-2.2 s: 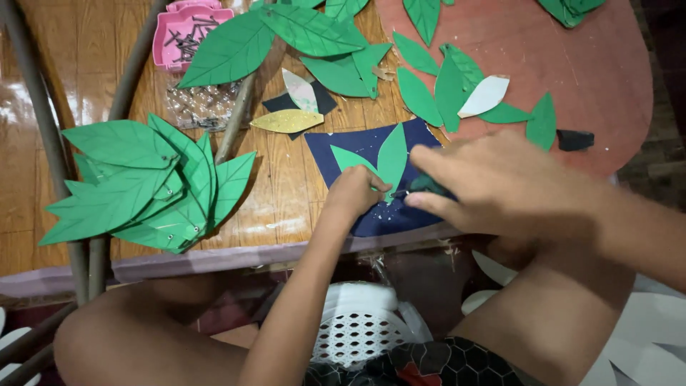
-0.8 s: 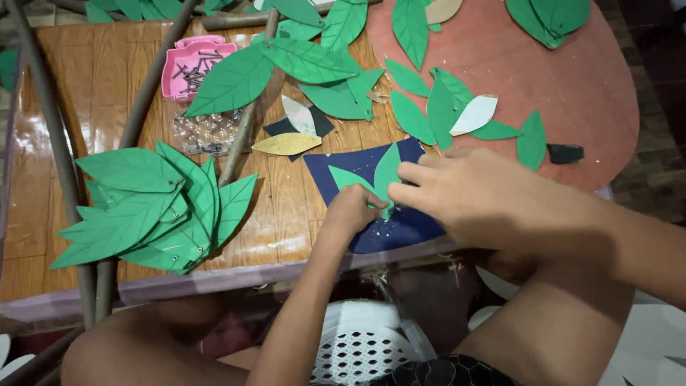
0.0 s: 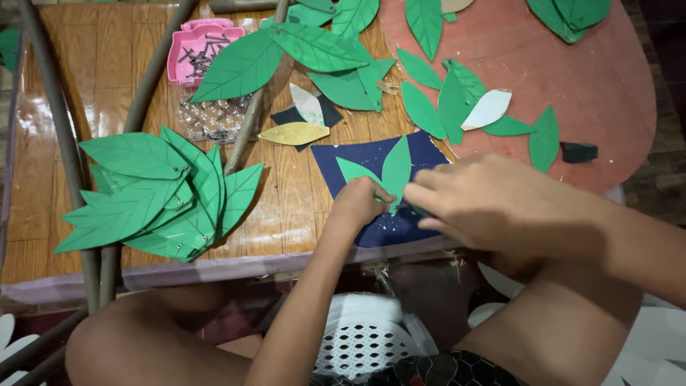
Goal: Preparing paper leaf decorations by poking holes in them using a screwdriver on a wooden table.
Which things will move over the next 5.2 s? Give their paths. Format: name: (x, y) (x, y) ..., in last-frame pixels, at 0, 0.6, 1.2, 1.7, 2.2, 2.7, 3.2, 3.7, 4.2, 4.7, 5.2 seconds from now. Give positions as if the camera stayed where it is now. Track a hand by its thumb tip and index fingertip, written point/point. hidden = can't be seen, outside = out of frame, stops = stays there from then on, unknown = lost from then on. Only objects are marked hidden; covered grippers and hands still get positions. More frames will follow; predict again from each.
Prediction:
green-handled screwdriver: (420, 209) (423, 203) (430, 191) (425, 193) (420, 200) (438, 186) (433, 184) (429, 183) (431, 191) (426, 193) (419, 194)
right hand: (429, 224)/(431, 215) (441, 220)/(435, 197) (424, 213)/(448, 182) (402, 209)/(396, 195) (432, 171)/(441, 217) (412, 150)/(423, 202) (434, 168)/(443, 167) (443, 187)/(431, 183) (447, 203)/(450, 188) (417, 204)/(460, 177) (419, 211)/(446, 194)

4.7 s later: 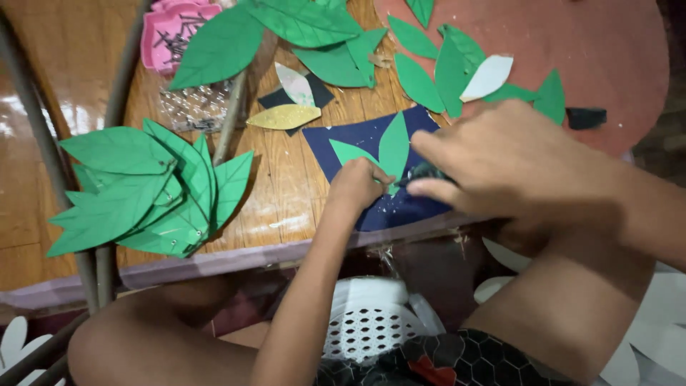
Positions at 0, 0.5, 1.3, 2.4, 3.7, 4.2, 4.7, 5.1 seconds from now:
green-handled screwdriver: (421, 174) (415, 175) (433, 164) (424, 164) (442, 163) (441, 166) (439, 170) (425, 179)
right hand: (413, 185)/(457, 154) (415, 193)/(443, 173) (421, 180)/(462, 149) (410, 178)/(448, 146) (457, 164)/(431, 141) unknown

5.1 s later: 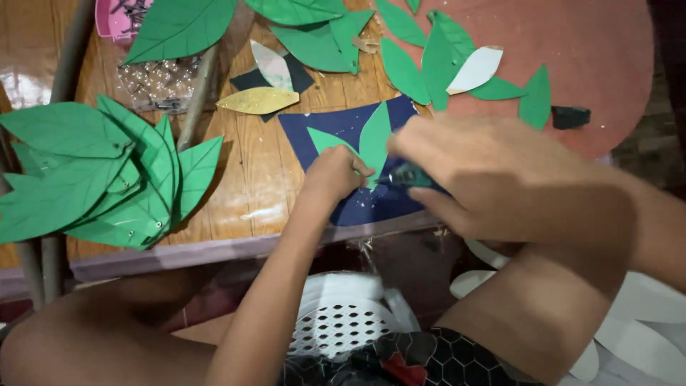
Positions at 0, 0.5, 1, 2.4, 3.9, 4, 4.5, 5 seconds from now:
green-handled screwdriver: (405, 176) (400, 177) (409, 186) (411, 164) stops
right hand: (414, 193)/(413, 162) (404, 187)/(420, 172) (439, 191)/(443, 193) (406, 180)/(428, 158) (407, 179)/(440, 167) (404, 182)/(441, 163) (419, 186)/(442, 162) (405, 187)/(433, 158)

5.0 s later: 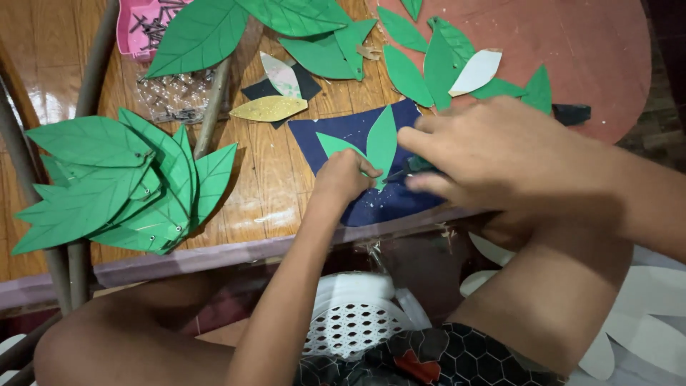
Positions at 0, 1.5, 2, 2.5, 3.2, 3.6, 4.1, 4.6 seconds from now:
green-handled screwdriver: (418, 165) (411, 180) (413, 172) (406, 164) (411, 157) (408, 172) (407, 169) (412, 183)
right hand: (411, 182)/(436, 154) (427, 183)/(431, 176) (425, 190)/(437, 175) (396, 181)/(430, 151) (397, 170)/(438, 143) (407, 192)/(431, 162) (416, 186)/(422, 169) (429, 190)/(423, 186)

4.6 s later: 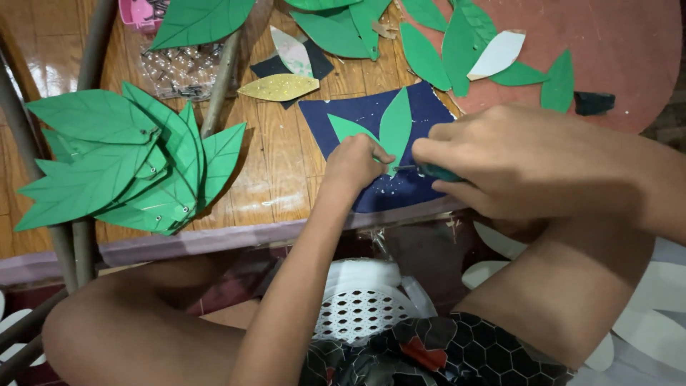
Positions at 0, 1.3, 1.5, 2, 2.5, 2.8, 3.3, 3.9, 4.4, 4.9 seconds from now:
green-handled screwdriver: (433, 169) (436, 171) (442, 145) (430, 155) (428, 150) (424, 149) (412, 155) (423, 165) (423, 171) (417, 167)
right hand: (451, 177)/(445, 173) (395, 195)/(400, 202) (400, 153)/(435, 189) (437, 168)/(438, 146) (450, 165)/(467, 147) (426, 162)/(452, 129) (417, 160)/(450, 145) (482, 176)/(464, 176) (454, 189)/(446, 169) (481, 186)/(452, 171)

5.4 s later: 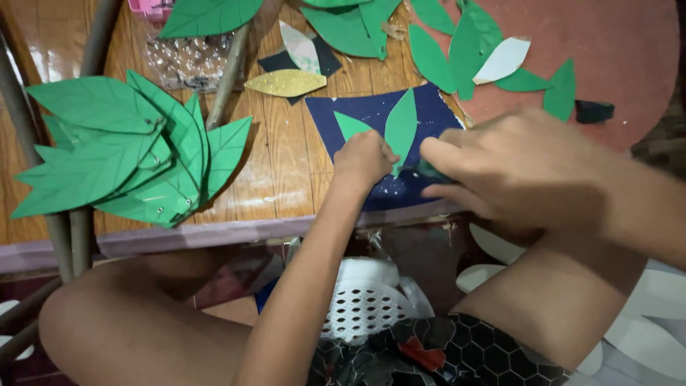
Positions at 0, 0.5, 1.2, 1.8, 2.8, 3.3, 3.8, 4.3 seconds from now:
green-handled screwdriver: (431, 169) (439, 157) (433, 156) (431, 157) (434, 157) (442, 154) (442, 157) (442, 160)
left hand: (396, 160)/(391, 166) (391, 163)/(393, 165) (396, 162)/(391, 168) (385, 161)/(408, 153) (394, 146)/(400, 150) (392, 145)/(395, 152) (389, 147)/(393, 152) (391, 141)/(395, 148)
right hand: (450, 187)/(464, 173) (454, 169)/(476, 157) (440, 163)/(468, 157) (486, 172)/(454, 157) (444, 174)/(460, 147) (467, 177)/(451, 165) (435, 185)/(453, 173) (434, 176)/(485, 155)

